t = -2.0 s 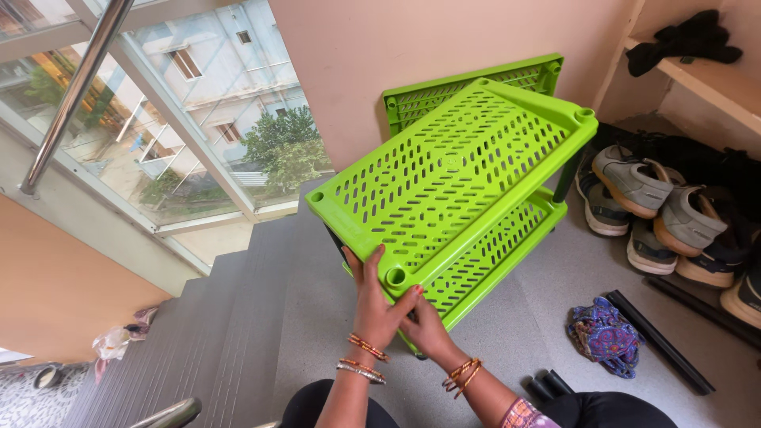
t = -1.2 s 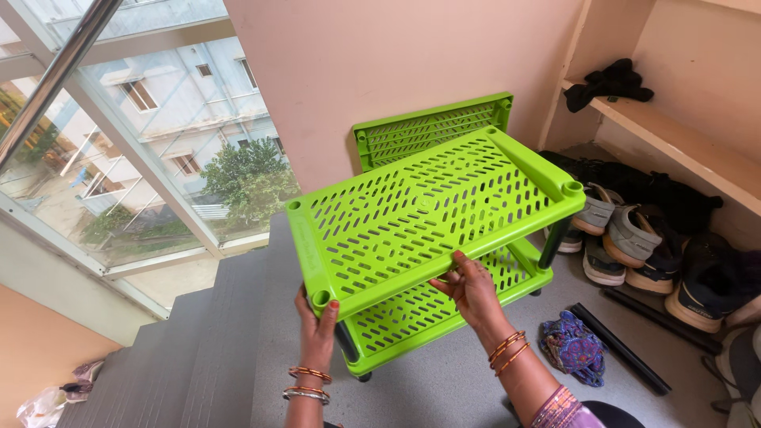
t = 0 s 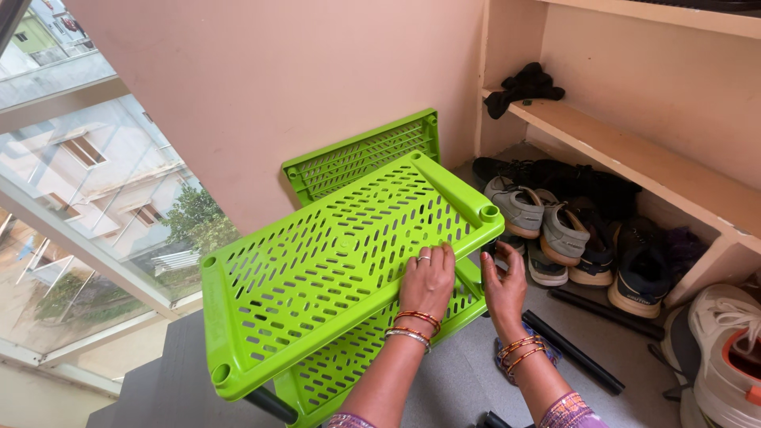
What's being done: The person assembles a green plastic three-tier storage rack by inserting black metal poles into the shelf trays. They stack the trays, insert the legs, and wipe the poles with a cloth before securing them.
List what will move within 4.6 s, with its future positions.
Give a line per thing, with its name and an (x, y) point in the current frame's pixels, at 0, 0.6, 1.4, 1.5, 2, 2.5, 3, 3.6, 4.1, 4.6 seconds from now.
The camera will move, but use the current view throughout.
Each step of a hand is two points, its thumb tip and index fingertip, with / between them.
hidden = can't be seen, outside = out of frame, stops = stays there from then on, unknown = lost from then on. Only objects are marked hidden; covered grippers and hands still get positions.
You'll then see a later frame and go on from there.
left hand: (443, 265)/(444, 245) (450, 272)/(451, 256) (446, 286)/(448, 257) (446, 286)/(449, 258) (448, 285)/(452, 260) (453, 288)/(456, 261) (452, 284)/(456, 261) (460, 290)/(460, 265) (457, 286)/(457, 263) (457, 272)/(457, 262)
right hand: (485, 254)/(498, 244) (487, 266)/(493, 253) (488, 270)/(489, 254) (485, 272)/(488, 254) (485, 274)/(485, 257) (484, 274)/(485, 256) (483, 274)/(484, 257) (471, 276)/(469, 273) (476, 263)/(487, 251) (481, 263)/(482, 251)

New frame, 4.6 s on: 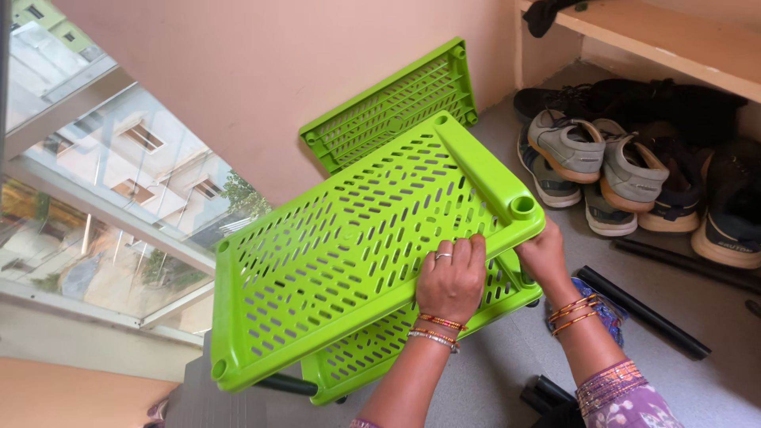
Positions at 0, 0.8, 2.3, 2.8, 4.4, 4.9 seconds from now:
green plastic rack with black legs: (359, 247) (362, 245) (357, 238) (343, 247) (328, 317) (328, 317)
green perforated shelf tray: (390, 113) (390, 113) (390, 113) (390, 113) (390, 113) (400, 143)
left hand: (473, 252)/(472, 240) (362, 329)/(311, 300) (240, 373)/(261, 345) (237, 381)/(260, 350) (411, 299)/(387, 274) unknown
right hand: (510, 230)/(512, 215) (523, 272)/(556, 238) (413, 308)/(404, 281) (316, 345)/(311, 321) (440, 148)/(438, 137) (410, 140)/(396, 103)

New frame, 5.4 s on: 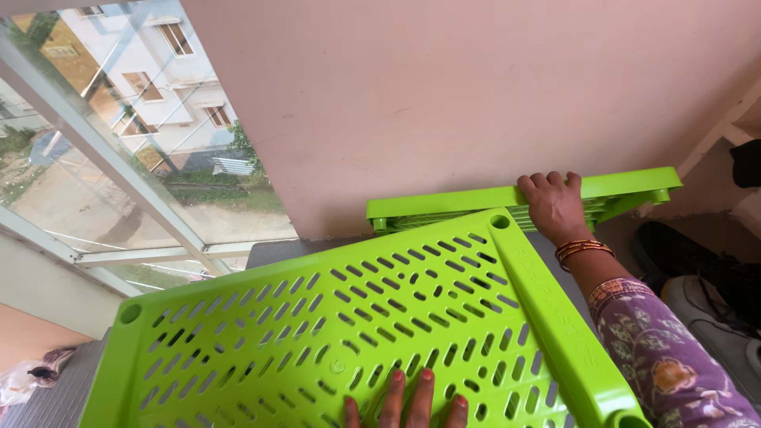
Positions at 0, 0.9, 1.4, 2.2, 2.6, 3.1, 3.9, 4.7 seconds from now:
green plastic rack with black legs: (342, 363) (342, 363) (342, 363) (342, 363) (342, 363) (342, 363) (365, 385) (459, 352)
green perforated shelf tray: (523, 204) (734, 390) hidden hidden hidden outside outside outside
right hand: (536, 192)/(527, 183) (678, 278)/(659, 257) unknown

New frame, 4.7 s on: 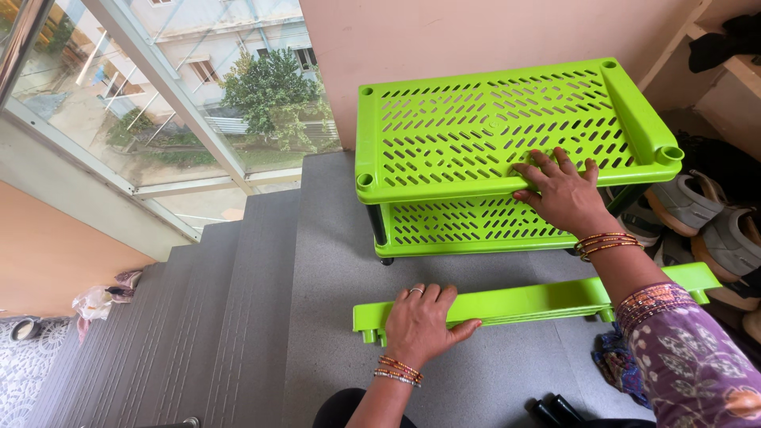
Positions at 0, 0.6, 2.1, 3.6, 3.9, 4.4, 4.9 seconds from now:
green plastic rack with black legs: (499, 140) (507, 164) stops
green perforated shelf tray: (535, 304) (526, 301) (587, 309) (587, 321) (582, 313) (572, 312) (546, 308)
purple patterned cloth: (618, 363) (618, 363) (583, 330) (682, 422) outside stops
black pole: (545, 414) (545, 414) (545, 414) (545, 414) (545, 414) (605, 400) (691, 399)
black pole: (565, 410) (565, 410) (565, 410) (565, 410) (565, 410) outside (704, 415)
left hand: (479, 323)/(448, 295) (468, 309)/(445, 275) (447, 320)/(420, 291) (447, 337)/(426, 312) (449, 335)/(424, 309) (445, 346)/(424, 319) (420, 346)/(417, 340)
right hand: (515, 195)/(518, 165) (482, 311)/(473, 284) (584, 339)/(580, 321) (652, 420)/(652, 390) (569, 419)/(572, 386) outside/(603, 387) (673, 413)/(694, 366)

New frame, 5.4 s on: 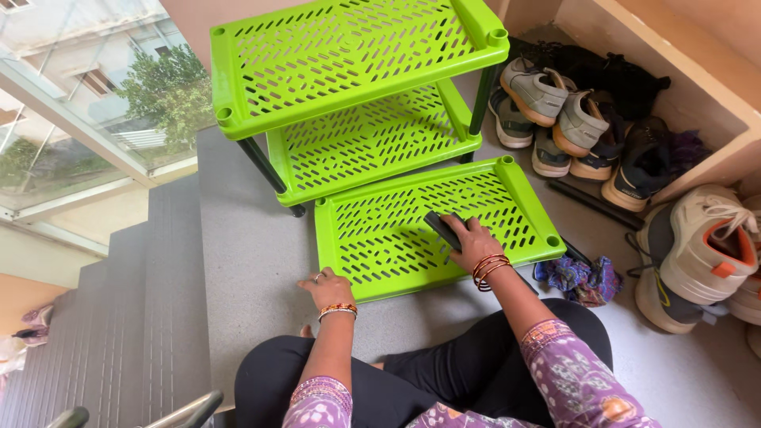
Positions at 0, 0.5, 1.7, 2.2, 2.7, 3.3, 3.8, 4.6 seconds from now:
purple patterned cloth: (579, 278) (579, 278) (574, 269) (587, 253) (399, 218) (424, 192) (431, 182) (427, 194)
black pole: (454, 240) (442, 227) (426, 227) (415, 238) (402, 226) (415, 219) stops
black pole: (468, 245) (451, 238) (499, 236) stops
left hand: (338, 292)/(329, 281) (386, 289)/(361, 264) (420, 238)/(422, 238) (408, 236)/(415, 234) (396, 230)/(405, 225) (406, 227)/(415, 233) stops
right hand: (453, 253)/(443, 215) (436, 241)/(440, 203) (561, 253)/(591, 245) (588, 250)/(607, 257) (410, 238)/(410, 213) (425, 215)/(428, 202) (433, 201)/(437, 188) (427, 215)/(428, 200)

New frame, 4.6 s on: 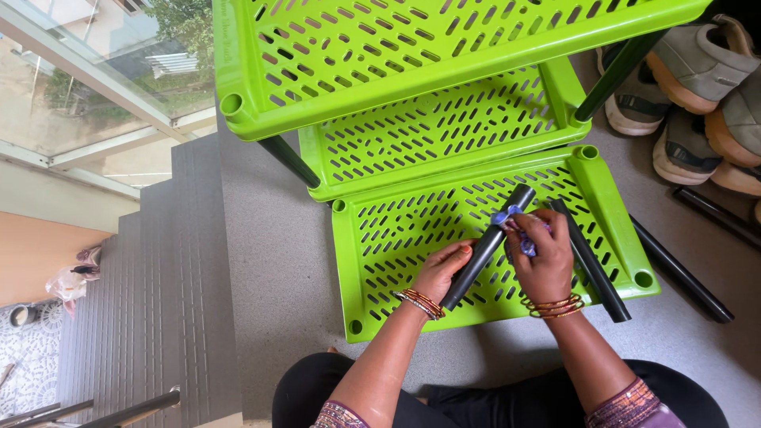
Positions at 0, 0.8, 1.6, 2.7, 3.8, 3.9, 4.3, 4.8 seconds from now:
purple patterned cloth: (515, 229) (529, 225) (512, 237) (479, 256) (480, 269) (470, 273) (538, 222) (488, 248)
black pole: (487, 247) (491, 250) (484, 247) (478, 243) (477, 235) (470, 234) (485, 244) (477, 239)
right hand: (502, 239)/(506, 220) (518, 236)/(526, 218) (503, 244)/(508, 224) (483, 260)/(481, 246) (468, 276)/(477, 259) (457, 278)/(464, 264) (516, 232)/(548, 205) (479, 262)/(489, 238)

